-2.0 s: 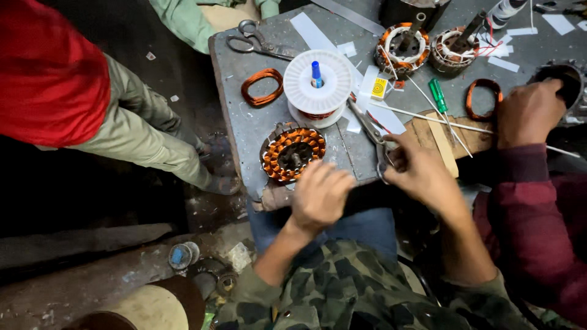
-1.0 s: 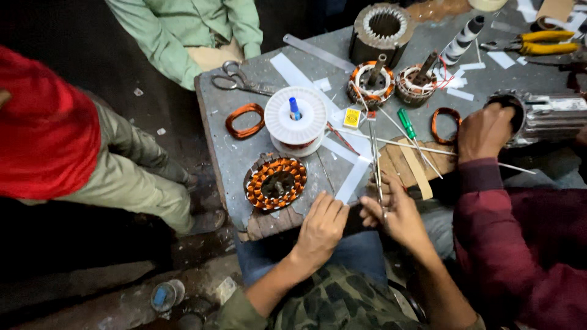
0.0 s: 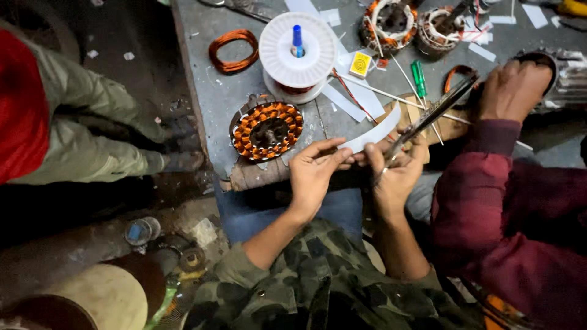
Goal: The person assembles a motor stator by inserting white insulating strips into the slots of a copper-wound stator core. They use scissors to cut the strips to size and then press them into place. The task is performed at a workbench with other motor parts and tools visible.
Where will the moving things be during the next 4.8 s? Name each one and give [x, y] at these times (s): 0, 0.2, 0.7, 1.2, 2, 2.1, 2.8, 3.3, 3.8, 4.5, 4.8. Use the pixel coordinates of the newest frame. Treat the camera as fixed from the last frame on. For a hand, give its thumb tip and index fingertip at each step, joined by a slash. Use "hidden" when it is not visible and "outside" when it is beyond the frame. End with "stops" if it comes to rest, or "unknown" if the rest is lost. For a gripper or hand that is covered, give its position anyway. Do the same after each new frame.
large steel scissors: [417, 128] [388, 170] [352, 166] [348, 165] [347, 174] [345, 175] [345, 180] [365, 125] [348, 112] [345, 118] [345, 118]
long white insulating strip: [376, 133] [356, 132] [357, 136] [346, 132] [336, 131] stops
small white insulation piece: hidden hidden hidden hidden [323, 149] [322, 149] [321, 155] [325, 161] [325, 165] [326, 162] [327, 160]
left hand: [345, 153]/[344, 140] [336, 148]/[337, 133] [335, 148]/[332, 129] [331, 151]/[327, 131] [323, 152]/[322, 141] [323, 152]/[323, 140] [326, 160]/[322, 142] [323, 164]/[325, 153] [318, 167]/[324, 158] [273, 166]/[247, 155] [258, 140]/[226, 102]
right hand: [370, 147]/[403, 131] [363, 193]/[391, 162] [345, 213]/[345, 165] [331, 205]/[340, 163] [335, 217]/[340, 172] [332, 217]/[338, 171] [323, 213]/[336, 174] [345, 147]/[375, 109] [350, 145]/[359, 109] [349, 178]/[348, 174] [355, 167]/[357, 160]

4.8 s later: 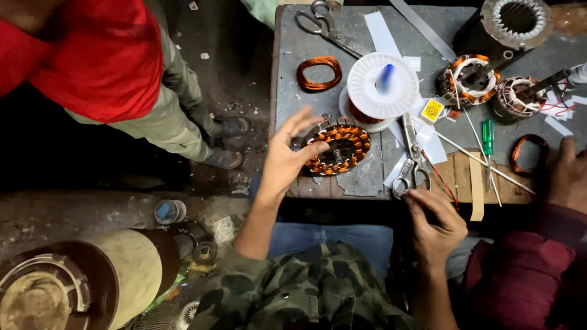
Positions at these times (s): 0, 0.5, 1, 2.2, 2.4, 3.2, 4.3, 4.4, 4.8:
copper-wound stator with shaft: [337, 148] [347, 161] [345, 171] [348, 176] [348, 178] [345, 191] [339, 187] stops
small white insulation piece: [385, 183] [392, 180] [370, 178] [369, 178] [372, 178] [363, 190] [359, 184] stops
left hand: [329, 146]/[309, 104] [351, 172]/[347, 144] [357, 184]/[354, 155] [360, 184]/[362, 160] [362, 189]/[364, 160] [363, 207]/[357, 170] [362, 200]/[354, 170] [363, 197]/[354, 168] [360, 198]/[353, 173]
right hand: [410, 198]/[415, 192] [395, 183]/[402, 180] [372, 184]/[376, 179] [374, 189]/[369, 178] [374, 194]/[373, 180] [360, 196]/[370, 166] [358, 190]/[367, 165] [359, 189]/[368, 163] [356, 189]/[364, 167]

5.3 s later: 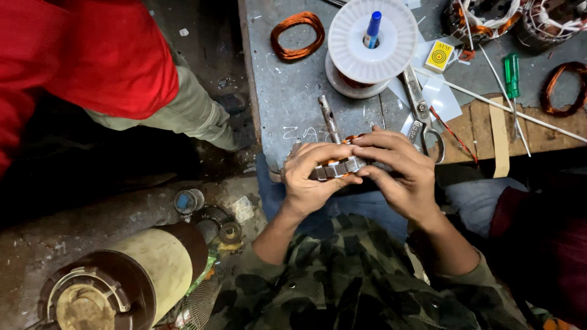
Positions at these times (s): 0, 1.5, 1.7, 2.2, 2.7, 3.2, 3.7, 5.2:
copper-wound stator with shaft: [340, 164] [348, 141] [347, 142] [347, 131] [335, 118] [332, 112] [328, 117] [328, 117]
large steel scissors: [420, 110] [420, 110] [420, 110] [420, 110] [420, 110] [432, 103] [452, 100] [409, 179]
long white insulating strip: [408, 124] [408, 124] [408, 124] [408, 124] [408, 124] [408, 124] [417, 106] [424, 131]
left hand: [359, 181]/[340, 149] [331, 153]/[335, 148] [329, 155]/[332, 148] [335, 143]/[335, 135] [327, 110]/[325, 96] [335, 118]/[327, 106] [415, 160]/[423, 128] [398, 146]/[396, 125]
right hand: [358, 169]/[359, 149] [370, 145]/[361, 143] [372, 150]/[362, 145] [364, 142]/[361, 134] [391, 134]/[389, 110] [424, 159]/[435, 130] [469, 139]/[477, 111] [394, 220]/[403, 171]

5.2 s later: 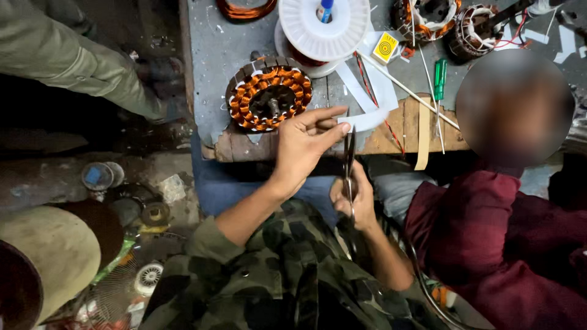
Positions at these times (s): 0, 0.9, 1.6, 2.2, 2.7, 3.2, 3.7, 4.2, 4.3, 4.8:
copper-wound stator with shaft: [270, 96] [270, 96] [270, 96] [270, 96] [270, 96] [270, 96] [270, 96] [293, 111] [293, 111] [295, 125]
large steel scissors: [349, 165] [355, 154] [340, 162] [384, 151] [381, 94] [368, 102] stops
long white insulating strip: [365, 120] [379, 96] stops
small white insulation piece: hidden [338, 127] [332, 131] [334, 137] [331, 139] [330, 149] hidden hidden hidden [318, 135]
left hand: [344, 130]/[343, 109] [336, 132]/[339, 109] [334, 135]/[334, 109] [333, 139]/[337, 130] [324, 142]/[330, 130] [321, 148]/[325, 129] [288, 84]/[244, 24] [292, 119]/[285, 90] [296, 133]/[283, 94] [300, 145]/[289, 106]
right hand: [333, 203]/[343, 157] [339, 195]/[347, 148] [311, 195]/[334, 150] [355, 159]/[377, 136] [363, 130]/[392, 84] [348, 169]/[343, 163] [363, 157]/[369, 150] [376, 162]/[383, 155] [366, 156]/[382, 146] [317, 146]/[321, 141]

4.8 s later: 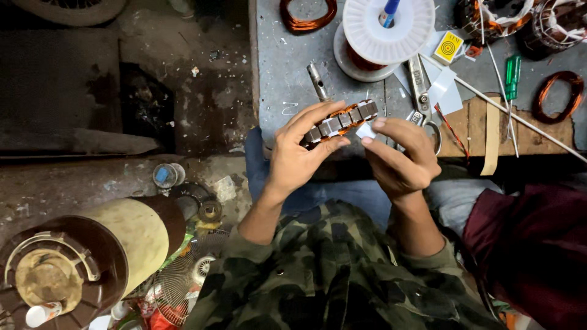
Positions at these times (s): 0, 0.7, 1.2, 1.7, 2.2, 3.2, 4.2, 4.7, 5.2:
copper-wound stator with shaft: [340, 122] [340, 129] [341, 131] [339, 130] [337, 117] [325, 106] [342, 144] [340, 156] [341, 159]
small white insulation piece: [365, 132] [356, 134] [355, 137] [352, 134] [359, 121] hidden [353, 156] hidden hidden
left hand: [346, 142]/[336, 103] [343, 142]/[340, 113] [343, 143]/[340, 115] [344, 138]/[339, 111] [343, 125]/[346, 95] [337, 122]/[338, 88] [352, 167]/[341, 136] [352, 178]/[343, 148] [355, 183]/[344, 152]
right hand: [364, 143]/[368, 138] [361, 140]/[363, 136] [359, 142]/[357, 139] [355, 144]/[351, 135] [366, 140]/[363, 120] [371, 138]/[363, 121] [349, 155]/[360, 130] [345, 166]/[359, 141] [346, 169]/[363, 146]

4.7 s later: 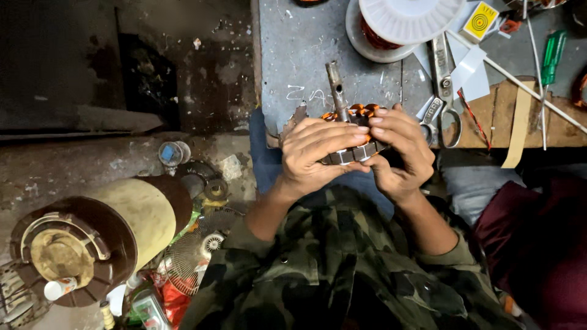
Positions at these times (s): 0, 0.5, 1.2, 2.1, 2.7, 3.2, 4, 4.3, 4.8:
copper-wound stator with shaft: [353, 142] [353, 146] [335, 139] [326, 70] stops
large steel scissors: [444, 84] [444, 84] [444, 84] [456, 73] [481, 124] [505, 121] [397, 161] [394, 160] [451, 132]
long white insulating strip: [464, 72] [464, 72] [464, 72] [464, 72] [450, 118] [440, 123] [419, 126] [424, 127] [445, 94]
left hand: [367, 170]/[359, 137] [369, 174]/[360, 141] [338, 116]/[342, 99] [392, 152]/[397, 151] [420, 161]/[432, 149] [399, 140]/[397, 124] [394, 136]/[395, 111] [392, 137]/[394, 111] [378, 125]/[382, 111]
right hand: [359, 156]/[376, 129] [361, 159]/[379, 134] [352, 176]/[367, 153] [445, 122]/[457, 93] [439, 150]/[461, 123] [425, 133]/[468, 121] [375, 203]/[393, 150] [368, 192]/[395, 148] [409, 148]/[462, 108]

